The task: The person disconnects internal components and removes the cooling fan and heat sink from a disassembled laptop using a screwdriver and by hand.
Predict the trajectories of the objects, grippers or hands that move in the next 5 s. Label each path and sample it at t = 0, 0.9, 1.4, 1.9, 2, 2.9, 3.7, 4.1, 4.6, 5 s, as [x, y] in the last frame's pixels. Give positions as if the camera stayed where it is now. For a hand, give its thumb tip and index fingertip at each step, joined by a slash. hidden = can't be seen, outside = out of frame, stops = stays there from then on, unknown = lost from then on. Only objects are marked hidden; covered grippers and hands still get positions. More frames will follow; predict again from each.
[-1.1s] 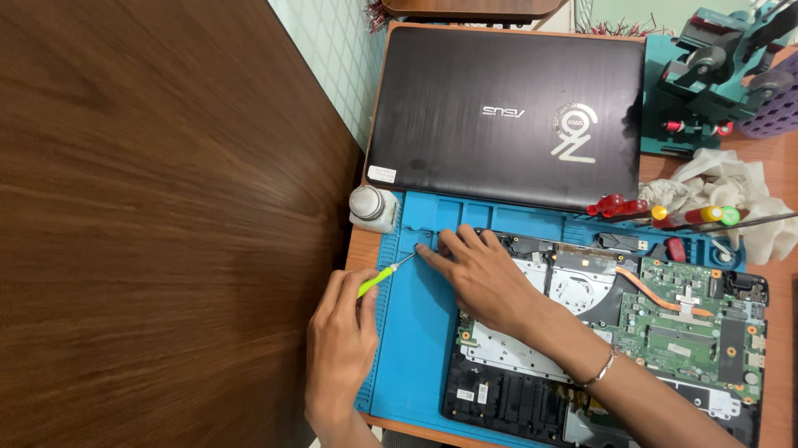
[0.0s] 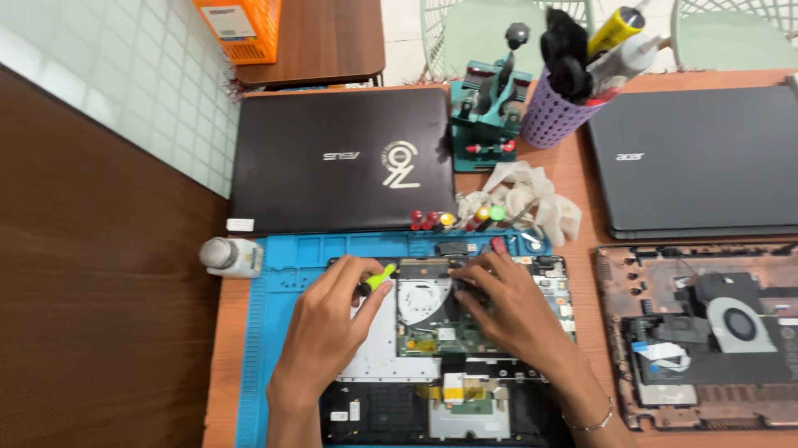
lime green screwdriver with black cap: [377, 279] [458, 211] [463, 205] [464, 209] [462, 210] [467, 217] stops
heat sink with copper pipe: [439, 270] [439, 270] [439, 270] [439, 270] [439, 270] [439, 270] [439, 270] [465, 281] stops
left hand: [388, 286]/[376, 273] [467, 219]/[464, 202] [468, 213]/[466, 197] [471, 217]/[469, 198] [473, 219]/[469, 193] [413, 285]/[408, 260] [412, 283]/[408, 261] [413, 282]/[409, 258] [405, 288]/[397, 264] [407, 284]/[400, 263]
right hand: [458, 298]/[458, 276] [501, 278]/[502, 250] [517, 270]/[511, 251] [508, 303]/[515, 276] [509, 304]/[517, 277] [524, 313]/[524, 294] stops

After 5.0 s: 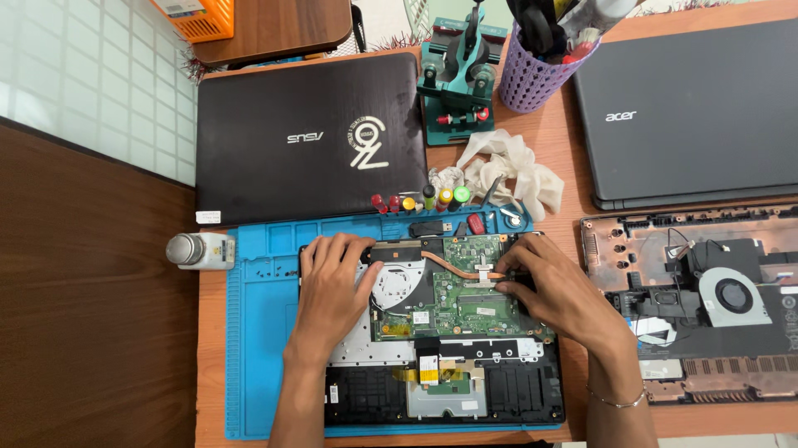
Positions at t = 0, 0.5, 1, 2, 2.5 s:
heat sink with copper pipe: [440, 260] [439, 260] [440, 263] [496, 268] [646, 297]
left hand: [380, 266]/[372, 245] [377, 263]/[373, 245] [373, 255]/[371, 243] [427, 256]/[425, 253] [577, 278]/[571, 269]
right hand: [499, 289]/[507, 270] [501, 288]/[508, 269] [503, 280]/[506, 272] [591, 260]/[585, 254] [755, 303]/[757, 296]

